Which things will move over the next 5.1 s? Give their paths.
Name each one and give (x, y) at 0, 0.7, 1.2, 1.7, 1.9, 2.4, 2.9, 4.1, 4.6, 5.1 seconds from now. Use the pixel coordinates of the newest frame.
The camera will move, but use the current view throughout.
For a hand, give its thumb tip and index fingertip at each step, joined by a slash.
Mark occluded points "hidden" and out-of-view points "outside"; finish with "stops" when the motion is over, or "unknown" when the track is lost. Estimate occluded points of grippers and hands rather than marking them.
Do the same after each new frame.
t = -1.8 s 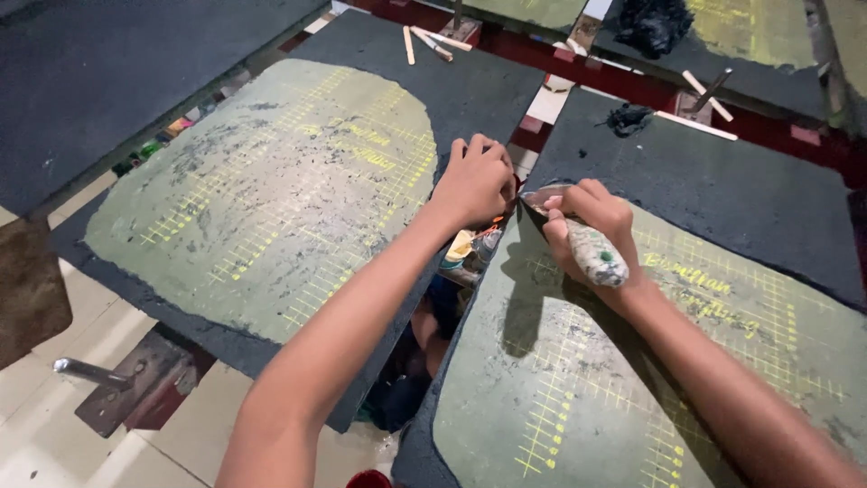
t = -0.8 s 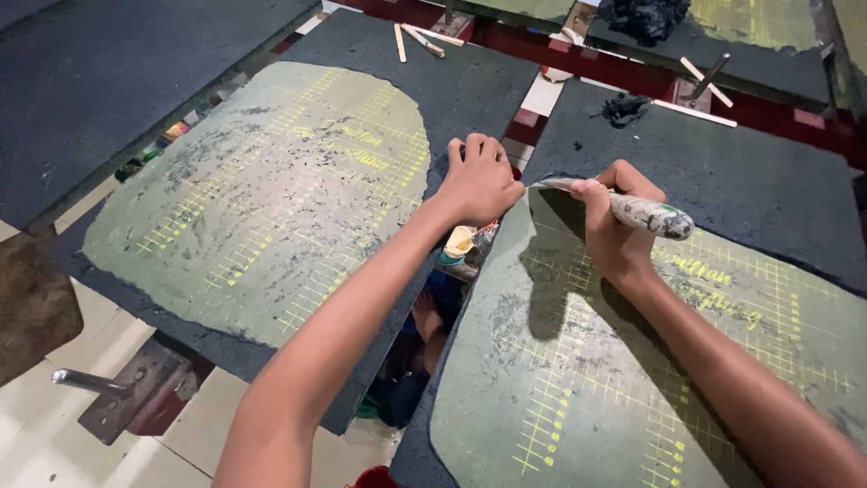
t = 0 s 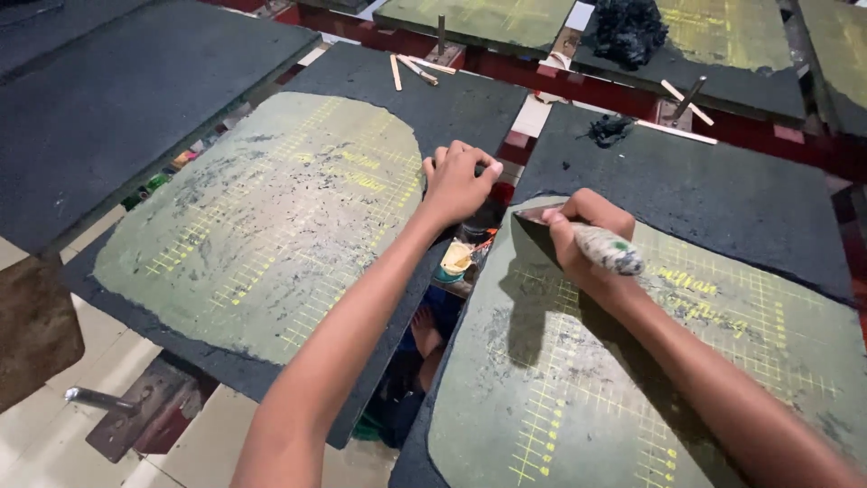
paint-stained putty knife: (583, 236) (571, 239) (590, 224) (584, 221) (582, 219) (567, 241) (561, 234) (600, 187) (590, 208) (600, 200)
left hand: (497, 170)/(493, 173) (493, 167)/(493, 176) (505, 185)/(498, 180) (505, 185)/(496, 184) (500, 185)/(486, 184) (494, 184)/(486, 175) (499, 194)/(491, 181) (490, 185)/(492, 179) (501, 182)/(495, 184) (501, 189)/(495, 186)
right hand: (553, 208)/(558, 227) (544, 207)/(552, 231) (554, 197)/(571, 218) (547, 198)/(565, 214) (552, 204)/(554, 206) (552, 226)/(543, 213) (547, 233)/(519, 218) (569, 201)/(548, 194) (575, 202)/(550, 199) (577, 204)/(557, 197)

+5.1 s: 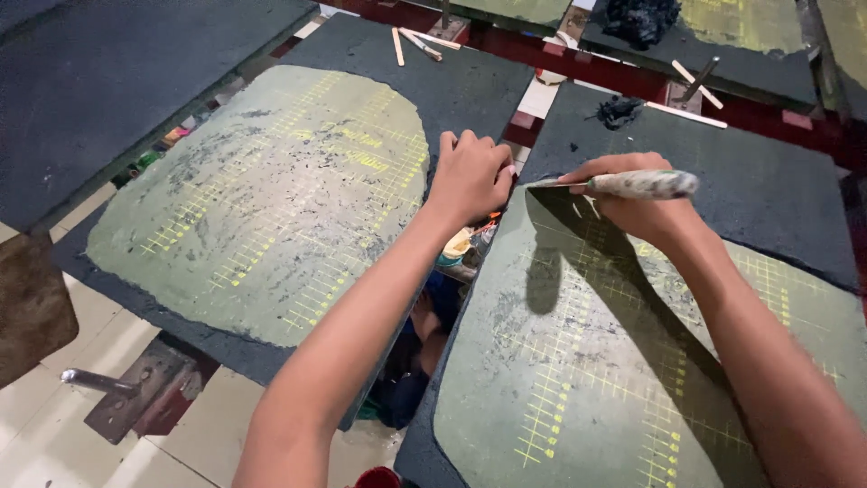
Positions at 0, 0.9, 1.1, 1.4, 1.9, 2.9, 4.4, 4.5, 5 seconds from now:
paint-stained putty knife: (611, 184) (608, 184) (609, 178) (601, 186) (612, 175) (593, 189) (591, 194) (590, 197) (596, 184)
left hand: (508, 172)/(501, 169) (505, 169)/(499, 169) (506, 169)/(499, 168) (506, 171)/(498, 173) (506, 174)/(494, 177) (509, 175)/(495, 178) (504, 158)/(481, 172) stops

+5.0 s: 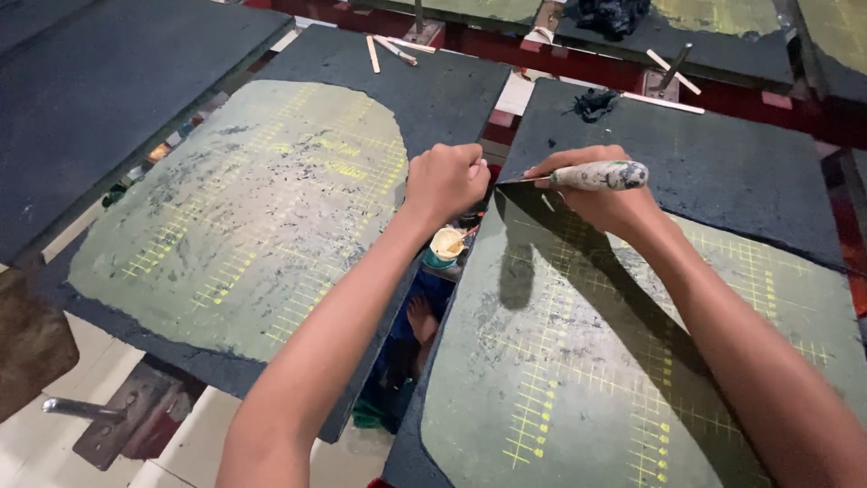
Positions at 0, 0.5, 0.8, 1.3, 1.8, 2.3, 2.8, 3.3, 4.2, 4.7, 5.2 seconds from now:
paint-stained putty knife: (572, 178) (584, 168) (570, 175) (568, 182) (559, 187) (561, 226) (561, 183) (562, 190) (567, 178) (570, 172) (567, 187)
left hand: (480, 168)/(463, 178) (480, 171)/(466, 178) (481, 172)/(468, 176) (516, 170)/(510, 161) (510, 191)/(516, 185) (510, 206)/(519, 189) (512, 182)/(518, 178) (510, 196)/(513, 187) (515, 192)/(522, 184) (514, 190)/(527, 166) (516, 204)/(529, 185)
right hand: (555, 179)/(532, 175) (567, 177)/(540, 169) (558, 186)/(532, 180) (563, 176)/(538, 172) (556, 191)/(536, 175) (542, 179)/(536, 187) (565, 181)/(557, 188) (578, 194)/(539, 187) (578, 188)/(563, 186) (567, 179)/(554, 167) (575, 194)/(558, 183)

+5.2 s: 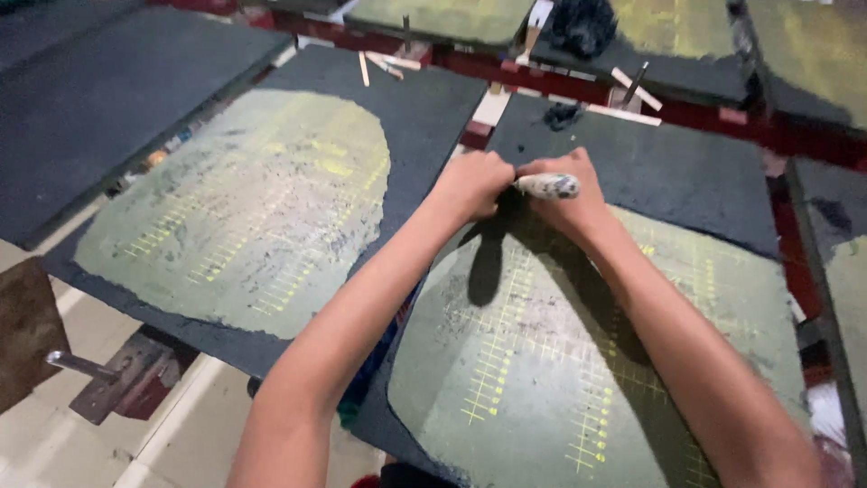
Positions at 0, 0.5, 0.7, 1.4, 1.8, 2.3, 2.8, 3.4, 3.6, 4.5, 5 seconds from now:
paint-stained putty knife: (535, 186) (536, 160) (537, 157) (529, 161) (525, 155) (533, 167) (550, 174) (563, 155) (569, 175) (614, 188) (635, 165)
left hand: (490, 200)/(502, 183) (487, 170)/(500, 165) (488, 173)/(501, 162) (484, 171)/(491, 165) (477, 172)/(485, 166) (478, 170)/(485, 170) (523, 177)/(523, 175) (520, 176)/(524, 178) (537, 183)/(536, 182) (579, 195)/(582, 195) (590, 184)/(594, 176)
right hand: (543, 192)/(528, 182) (542, 169)/(533, 174) (552, 167)/(548, 174) (538, 177)/(523, 177) (536, 163)/(534, 173) (533, 166)/(516, 171) (561, 200)/(574, 197) (591, 187)/(591, 197) (590, 202)/(592, 207) (631, 224)/(631, 225) (641, 200)/(643, 204)

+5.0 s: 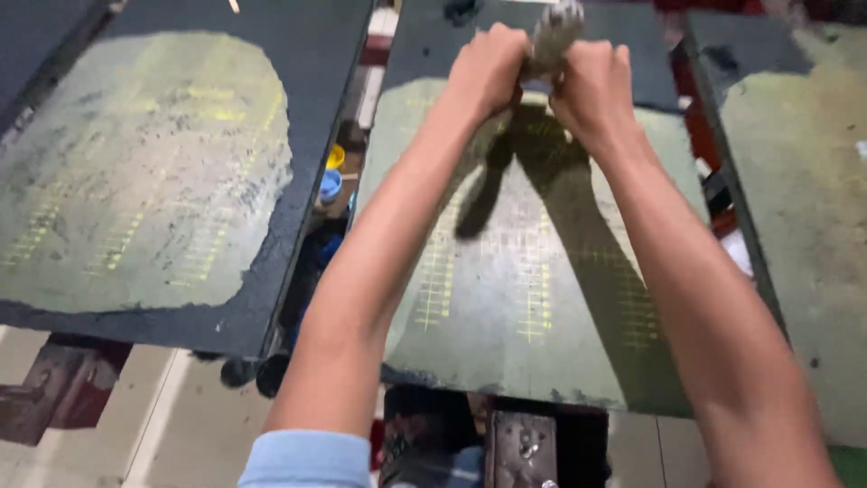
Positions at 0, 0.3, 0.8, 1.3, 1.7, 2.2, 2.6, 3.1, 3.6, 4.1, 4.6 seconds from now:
paint-stained putty knife: (549, 47) (557, 100) (566, 94) (594, 165) (596, 145) (629, 142) (633, 108) (663, 138) (662, 113) (672, 140) (663, 138)
left hand: (509, 79)/(511, 69) (521, 112)/(531, 106) (534, 98)/(539, 84) (568, 149)/(569, 128) (575, 113)/(571, 112) (587, 140)/(599, 124) (600, 110)/(604, 102) (624, 126)/(632, 112) (630, 114)/(638, 100) (646, 118)/(657, 103) (671, 239)/(672, 247)
right hand: (561, 84)/(563, 89) (581, 114)/(575, 126) (579, 95)/(580, 98) (603, 140)/(603, 140) (604, 101)/(603, 115) (643, 148)/(639, 136) (638, 121)/(641, 122) (665, 144)/(667, 136) (677, 128)/(680, 127) (677, 134)/(680, 132) (682, 139)/(670, 132)

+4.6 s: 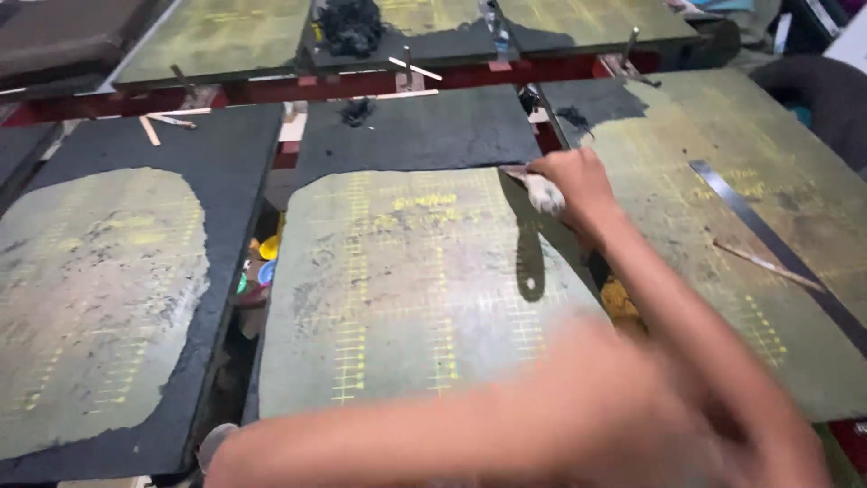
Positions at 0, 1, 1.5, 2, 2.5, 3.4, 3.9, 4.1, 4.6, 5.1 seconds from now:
paint-stained putty knife: (534, 187) (541, 195) (520, 212) (541, 178) (556, 161) (563, 167) (558, 177) (567, 169) (569, 169) (573, 159)
left hand: (543, 275)/(546, 281) (502, 231)/(500, 203) (512, 179)/(516, 176) (515, 185)/(516, 176) (519, 179)/(524, 165) (533, 171)/(535, 165) (528, 180)/(534, 170) (532, 181)/(535, 168) (537, 184)/(538, 173) (537, 180)/(538, 164)
right hand: (549, 185)/(538, 182) (556, 198)/(534, 172) (539, 197)/(531, 182) (552, 194)/(549, 188) (553, 175)/(556, 167) (574, 184)/(575, 176) (562, 188)/(560, 175) (569, 184)/(564, 174) (570, 186)/(578, 176) (572, 178)/(581, 186)

